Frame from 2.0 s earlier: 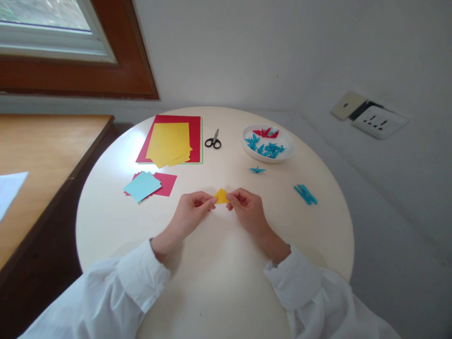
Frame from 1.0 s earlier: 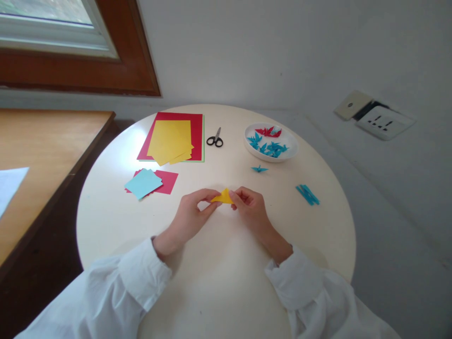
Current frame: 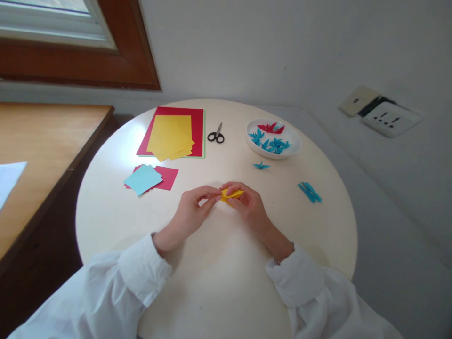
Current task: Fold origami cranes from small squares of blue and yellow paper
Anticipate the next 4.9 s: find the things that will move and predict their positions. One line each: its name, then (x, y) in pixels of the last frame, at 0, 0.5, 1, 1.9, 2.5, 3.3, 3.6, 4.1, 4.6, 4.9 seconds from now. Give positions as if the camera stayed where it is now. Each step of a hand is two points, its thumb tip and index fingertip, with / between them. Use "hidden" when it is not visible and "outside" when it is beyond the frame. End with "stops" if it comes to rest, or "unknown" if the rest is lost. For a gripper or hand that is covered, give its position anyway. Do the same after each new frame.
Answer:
left hand: (219, 197)/(223, 197) (220, 198)/(224, 199) (219, 196)/(219, 199) (221, 202)/(223, 203) (223, 202)/(221, 204) (223, 199)/(220, 202) (227, 200)/(226, 209) (227, 201)/(226, 208) (229, 203)/(226, 212) (229, 203)/(225, 212)

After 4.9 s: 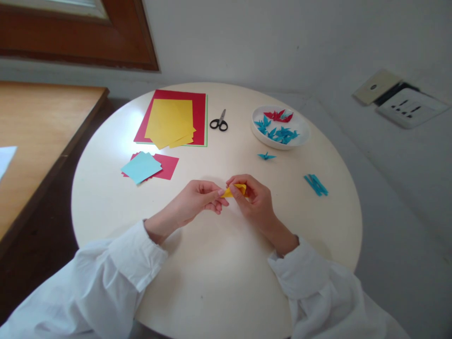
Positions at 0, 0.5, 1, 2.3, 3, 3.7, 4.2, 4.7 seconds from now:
folded yellow origami paper: (235, 190) (236, 188) (237, 188) (235, 188) (234, 191) (234, 193) (229, 187) (225, 188)
left hand: (232, 194)/(227, 203) (229, 196)/(224, 203) (223, 197)/(222, 203) (225, 192)/(224, 202) (220, 196)/(223, 202) (227, 193)/(224, 204) (224, 189)/(222, 199) (223, 190)/(218, 200)

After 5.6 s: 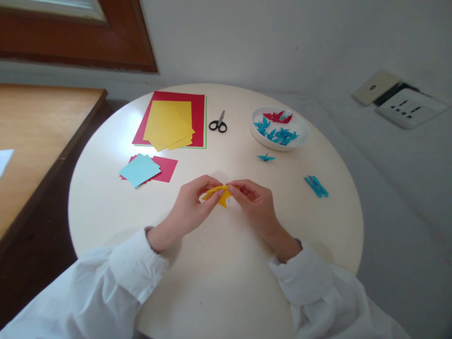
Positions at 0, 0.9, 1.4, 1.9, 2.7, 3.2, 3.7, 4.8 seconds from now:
folded yellow origami paper: (220, 193) (211, 190) (211, 191) (212, 193) (212, 193) (211, 191) stops
left hand: (224, 191)/(224, 192) (223, 190)/(221, 191) (221, 189)/(215, 191) (221, 190)/(214, 193) (223, 190)/(213, 193) (224, 189)/(214, 190) (219, 185)/(210, 183) (220, 186)/(211, 185)
right hand: (228, 188)/(226, 188) (227, 193)/(224, 192) (225, 193)/(228, 195) (226, 196)/(231, 198) (225, 194)/(231, 199) (224, 194)/(230, 195) (229, 187)/(234, 178) (226, 191)/(230, 181)

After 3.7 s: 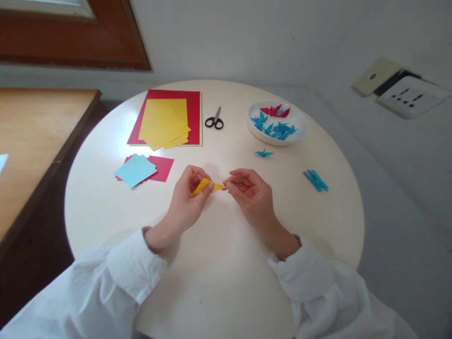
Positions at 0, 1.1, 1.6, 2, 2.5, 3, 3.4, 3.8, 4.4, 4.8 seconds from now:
folded yellow origami paper: (206, 186) (207, 187) (208, 189) (211, 188) (220, 187) (222, 184) (222, 182) (224, 182) (228, 187) (226, 190)
left hand: (216, 183)/(206, 181) (216, 184)/(207, 183) (219, 187)/(210, 186) (219, 189)/(213, 186) (214, 189)/(215, 193) (216, 191)/(219, 194) (219, 190)/(219, 192) (218, 184)/(212, 182) (215, 186)/(213, 180) (219, 194)/(224, 193)
right hand: (225, 185)/(231, 175) (222, 189)/(227, 178) (220, 191)/(223, 181) (221, 189)/(221, 178) (223, 187)/(225, 173) (224, 188)/(226, 171) (225, 188)/(225, 175) (234, 187)/(230, 172) (231, 183)/(229, 178) (230, 186)/(226, 186)

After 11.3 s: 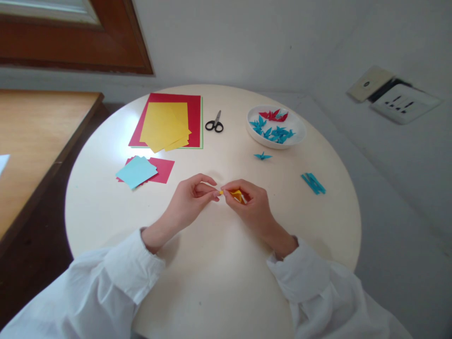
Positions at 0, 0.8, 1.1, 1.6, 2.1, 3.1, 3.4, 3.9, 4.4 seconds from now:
folded yellow origami paper: (235, 196) (235, 198) (227, 190) (226, 190) (225, 190) (220, 190) (216, 190) (211, 192) (211, 194)

